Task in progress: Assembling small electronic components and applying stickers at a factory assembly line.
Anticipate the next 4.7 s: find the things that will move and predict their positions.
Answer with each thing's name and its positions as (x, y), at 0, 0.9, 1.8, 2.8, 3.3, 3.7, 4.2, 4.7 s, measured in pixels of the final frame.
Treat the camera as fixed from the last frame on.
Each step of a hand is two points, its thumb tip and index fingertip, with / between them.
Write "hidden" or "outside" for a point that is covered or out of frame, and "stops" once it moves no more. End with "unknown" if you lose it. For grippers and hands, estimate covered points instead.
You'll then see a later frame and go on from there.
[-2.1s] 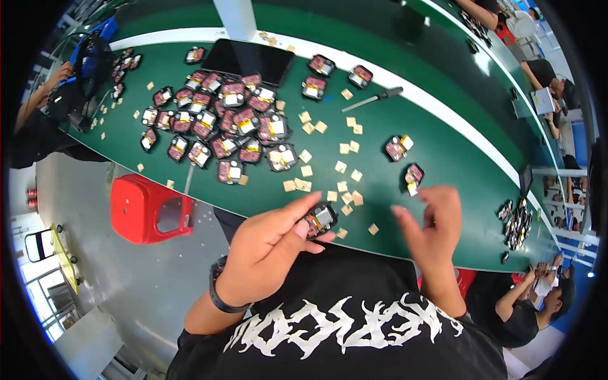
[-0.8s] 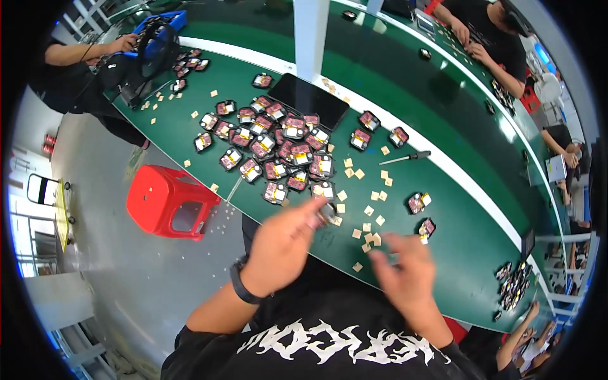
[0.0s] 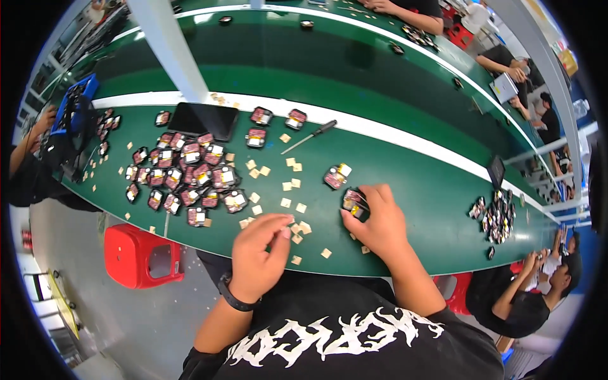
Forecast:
black smartwatch case with red circuit board: (354, 202) (326, 229) (324, 229) (315, 227) (315, 226) (315, 230) (312, 231) (310, 228)
metal tweezers: (362, 201) (349, 236) (338, 237) (338, 232) (342, 231) (341, 220) (339, 218) hidden
left hand: (282, 232)/(286, 218) (325, 232)/(320, 216) (318, 235)/(313, 223) (315, 230)/(314, 222) (315, 234)/(317, 223) (312, 235)/(317, 225) (309, 235)/(314, 224) (302, 230)/(308, 220)
right hand: (348, 213)/(364, 188) (354, 248)/(353, 246) (334, 245)/(342, 242) (329, 234)/(332, 235) (326, 233)/(325, 229) (321, 228)/(327, 225) (316, 228)/(324, 226) (316, 227)/(316, 225)

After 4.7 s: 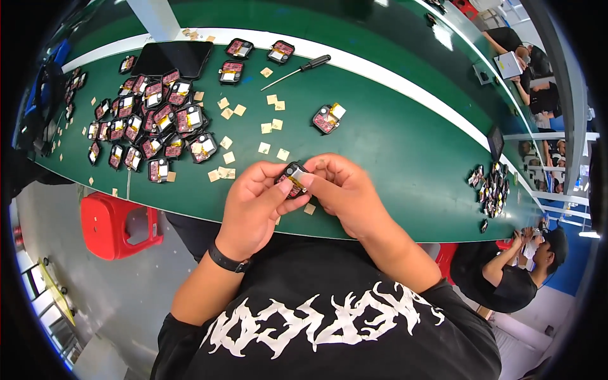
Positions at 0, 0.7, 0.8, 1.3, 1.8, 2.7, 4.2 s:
black smartwatch case with red circuit board: (295, 180) (299, 198) (297, 205) (298, 220) (130, 100) (153, 93) (153, 93)
black smartwatch case with red circuit board: (327, 119) (327, 119) (327, 119) (327, 119) (329, 118) (299, 177) (298, 186)
left hand: (285, 182)/(292, 170) (300, 212)/(300, 186) (296, 217)/(298, 192) (277, 228)/(298, 195) (124, 111)/(123, 98) (297, 189)/(303, 162) (297, 187)/(305, 175)
right hand: (303, 179)/(303, 177) (315, 198)/(323, 194) (313, 208)/(321, 201) (314, 226)/(319, 208) (322, 139)/(342, 104) (346, 174)/(348, 192) (316, 202)/(320, 188)

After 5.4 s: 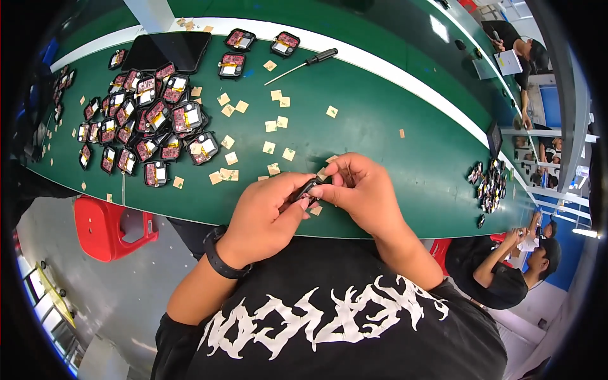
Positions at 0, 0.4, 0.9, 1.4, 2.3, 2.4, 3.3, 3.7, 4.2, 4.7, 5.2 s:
black smartwatch case with red circuit board: (309, 190) (304, 193) (307, 200) (312, 218) (142, 108) (140, 105) hidden hidden hidden hidden hidden
metal tweezers: hidden hidden hidden hidden hidden hidden (319, 163) (321, 162) (332, 164) (343, 174) (350, 180)
bunch of smartwatch cases with loose batteries: (489, 184) (489, 184) (489, 184) (489, 184) (489, 184) (489, 184) (486, 186) (477, 183) (473, 182) (454, 171) (413, 154)
left hand: (303, 199)/(317, 185) (305, 198)/(314, 175) (304, 208)/(314, 184) (293, 234)/(323, 193) (144, 110)/(141, 101) (136, 105)/(135, 98) (306, 184)/(299, 177) (309, 184)/(297, 183) (319, 184)/(307, 181) (322, 190)/(316, 185) (321, 192)/(320, 187)
right hand: (320, 185)/(325, 180) (314, 193)/(319, 195) (324, 202)/(321, 196) (330, 218)/(327, 210) (370, 199)/(349, 213) (373, 201)/(352, 215) (494, 192)/(503, 191) (488, 173)/(493, 166) (477, 171)/(483, 162) (456, 158)/(464, 147) (408, 134)/(422, 118)

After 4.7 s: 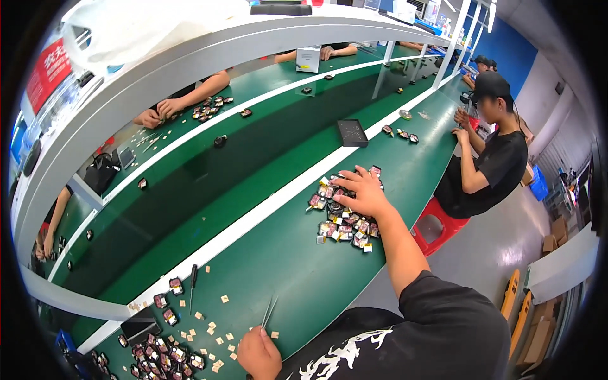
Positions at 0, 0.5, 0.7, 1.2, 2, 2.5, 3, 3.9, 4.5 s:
metal tweezers: (269, 313) (274, 314) (270, 317) (239, 325) (288, 303) (267, 319) (259, 325) (263, 328) (269, 333)
bunch of smartwatch cases with loose batteries: (346, 209) (297, 254) (281, 271) (266, 270) stops
black smartwatch case with red circuit board: hidden hidden hidden hidden (256, 316) (240, 327) (251, 333) (256, 335) (262, 340)
left hand: (265, 333)/(262, 332) (264, 335)/(264, 331) (262, 337)/(262, 333) (244, 343)/(248, 337) (262, 317)/(251, 313) (246, 324)/(237, 318) (256, 338)/(243, 320) (264, 340)/(249, 323) (267, 347)/(252, 324)
right hand: (337, 200)/(336, 183) (281, 247)/(277, 226) (263, 266)/(258, 245) (281, 274)/(272, 263) (289, 305)/(282, 304) (275, 321)/(273, 317) (272, 326)/(267, 319) (276, 326)/(264, 318) (284, 331)/(275, 325)

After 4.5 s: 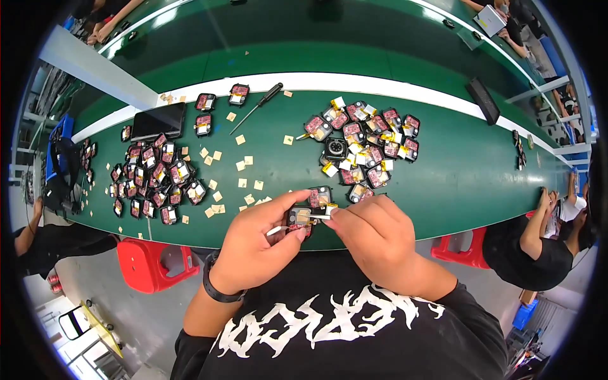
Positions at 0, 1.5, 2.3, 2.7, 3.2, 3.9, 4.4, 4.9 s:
metal tweezers: (320, 217) (330, 234) (328, 223) (331, 211) (336, 197) (363, 205) (382, 208) (396, 211)
black smartwatch case with red circuit board: (300, 218) (294, 219) (297, 216) (304, 219) (302, 224) (290, 232) (274, 224) (148, 151)
left hand: (299, 231)/(305, 191) (298, 222)/(308, 206) (294, 225)/(307, 202) (297, 229)/(309, 202) (302, 234)/(313, 207) (283, 241)/(298, 209) (269, 237)/(276, 204) (148, 153)/(137, 139)
right hand: (337, 225)/(339, 213) (320, 230)/(315, 212) (317, 228)/(311, 214) (310, 221)/(317, 212) (310, 222)/(320, 212) (339, 221)/(343, 215) (380, 231)/(392, 209) (381, 224)/(394, 195)

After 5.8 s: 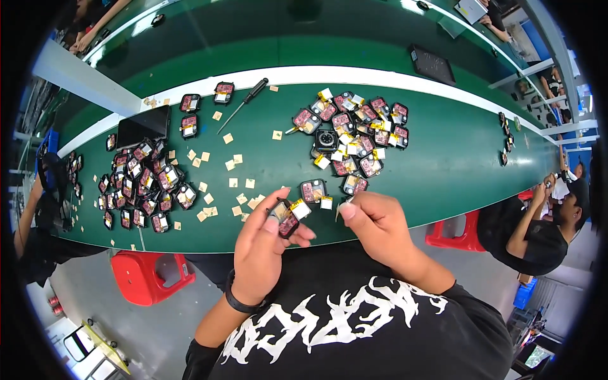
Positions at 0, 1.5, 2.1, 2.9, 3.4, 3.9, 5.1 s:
metal tweezers: (344, 204) (312, 216) (328, 222) (335, 222) (335, 218) (335, 214) (369, 212)
black smartwatch case with red circuit board: (286, 218) (286, 223) (292, 218) (295, 218) (302, 228) (287, 236) (137, 155)
left hand: (273, 219)/(286, 193) (285, 225)/(297, 196) (294, 227)/(300, 196) (295, 236)/(305, 196) (304, 247)/(315, 204) (306, 241)/(306, 227) (128, 163)/(122, 154)
right hand: (335, 212)/(340, 221) (322, 228)/(326, 217) (322, 227)/(315, 212) (315, 227)/(311, 218) (309, 233)/(325, 218) (303, 230)/(318, 229) (351, 234)/(370, 202)

